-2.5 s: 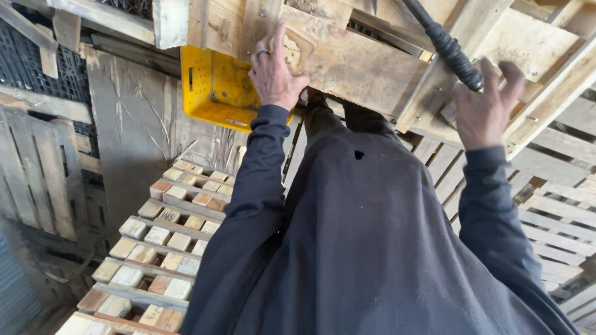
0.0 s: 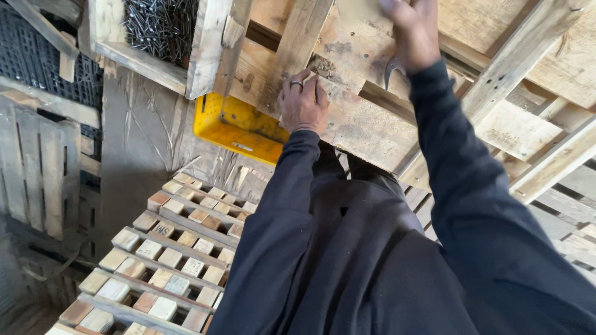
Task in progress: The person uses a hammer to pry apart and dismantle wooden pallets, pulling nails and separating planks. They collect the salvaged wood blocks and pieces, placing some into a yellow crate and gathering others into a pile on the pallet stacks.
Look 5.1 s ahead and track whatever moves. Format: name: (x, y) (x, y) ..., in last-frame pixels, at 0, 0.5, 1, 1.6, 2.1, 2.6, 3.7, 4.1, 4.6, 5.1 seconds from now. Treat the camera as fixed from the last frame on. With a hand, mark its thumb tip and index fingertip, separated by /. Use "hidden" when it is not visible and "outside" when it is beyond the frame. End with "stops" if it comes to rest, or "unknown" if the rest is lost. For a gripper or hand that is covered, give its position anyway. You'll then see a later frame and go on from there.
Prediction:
pale wooden block stamped SM: hidden (393, 139) (401, 149) (376, 174) (379, 165) (407, 176) (392, 171) (385, 168) (391, 169) (393, 169)
left hand: (320, 85)/(317, 77) (321, 79)/(320, 71) (362, 110)/(370, 95) (358, 175)/(366, 152) (359, 171)/(350, 145) (378, 170)/(406, 140) (365, 169)/(392, 131) (369, 138)/(394, 133) (371, 137)/(391, 124) (370, 167)/(387, 133)

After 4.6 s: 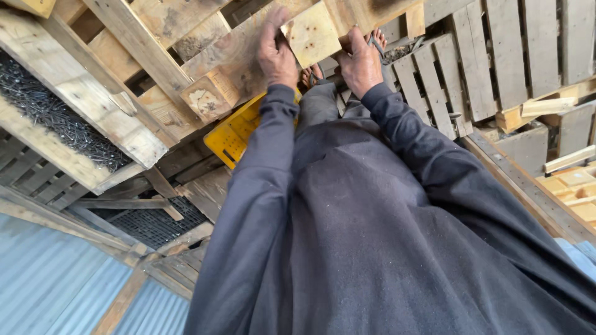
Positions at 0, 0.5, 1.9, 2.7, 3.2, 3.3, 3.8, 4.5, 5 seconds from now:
pale wooden block stamped SM: (312, 34) (314, 32) (316, 49) (316, 49) hidden hidden hidden hidden hidden
left hand: (284, 33)/(273, 1) (325, 56)/(283, 11) (360, 121)/(360, 104) outside outside outside outside outside outside
right hand: (336, 52)/(342, 43) (353, 51)/(353, 12) (450, 79)/(448, 78) outside outside outside outside outside outside

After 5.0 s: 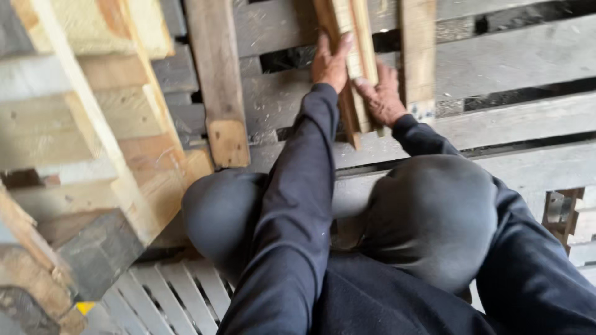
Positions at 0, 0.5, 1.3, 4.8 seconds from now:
brown weathered plank: (336, 65) (335, 65) (337, 66) (285, 57)
wide pale plank: (352, 61) (357, 55) (353, 57) (265, 78)
reddish-brown plank: (361, 51) (364, 44) (374, 48) (284, 47)
left hand: (357, 19)/(323, 16) (349, 23)/(318, 18) (353, 19)/(307, 13) unknown
right hand: (355, 79)/(374, 54) (361, 68)/(367, 45) (369, 61)/(388, 46) (274, 0)/(271, 13)

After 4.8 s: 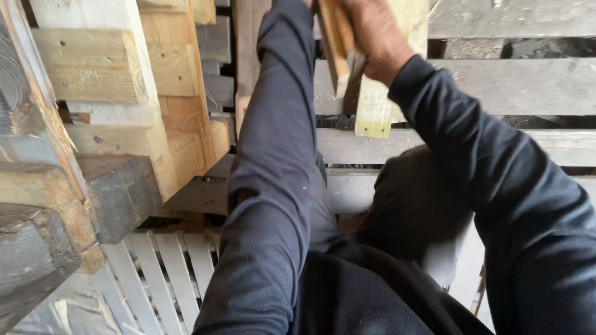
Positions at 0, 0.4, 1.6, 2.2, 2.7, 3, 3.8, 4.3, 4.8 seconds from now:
brown weathered plank: (332, 47) (335, 61) (382, 151) (362, 90) (353, 104) (430, 95) hidden hidden hidden
reddish-brown plank: (346, 33) (346, 48) (401, 140) (391, 82) (378, 86) (518, 10) hidden hidden hidden
right hand: outside/(326, 2) (323, 51)/(341, 28) (379, 232)/(378, 204) (338, 155)/(341, 138) (373, 217)/(389, 161) outside/(401, 291) unknown

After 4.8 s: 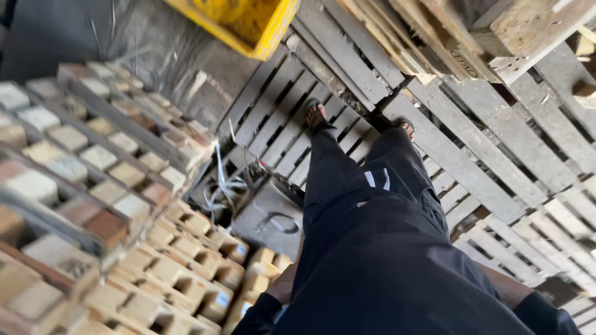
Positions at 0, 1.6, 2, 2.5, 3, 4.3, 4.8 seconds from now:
left hand: (311, 279)/(313, 269) outside outside outside outside (444, 62)/(507, 26) (443, 66)/(511, 29)
right hand: (464, 268)/(455, 256) outside (487, 25)/outside (444, 38)/(477, 2) (443, 56)/(466, 11) (413, 75)/(426, 79) unknown

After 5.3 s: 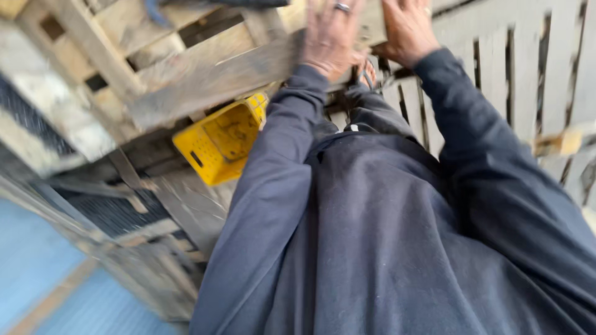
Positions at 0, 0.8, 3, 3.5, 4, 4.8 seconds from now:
brown weathered plank: (251, 74) hidden hidden hidden hidden (211, 63)
handful of steel nails: hidden hidden hidden hidden (59, 112) (137, 10)
left hand: (370, 54)/outside (60, 154)/(60, 148) unknown
right hand: (376, 50)/outside (133, 118)/(125, 119) unknown

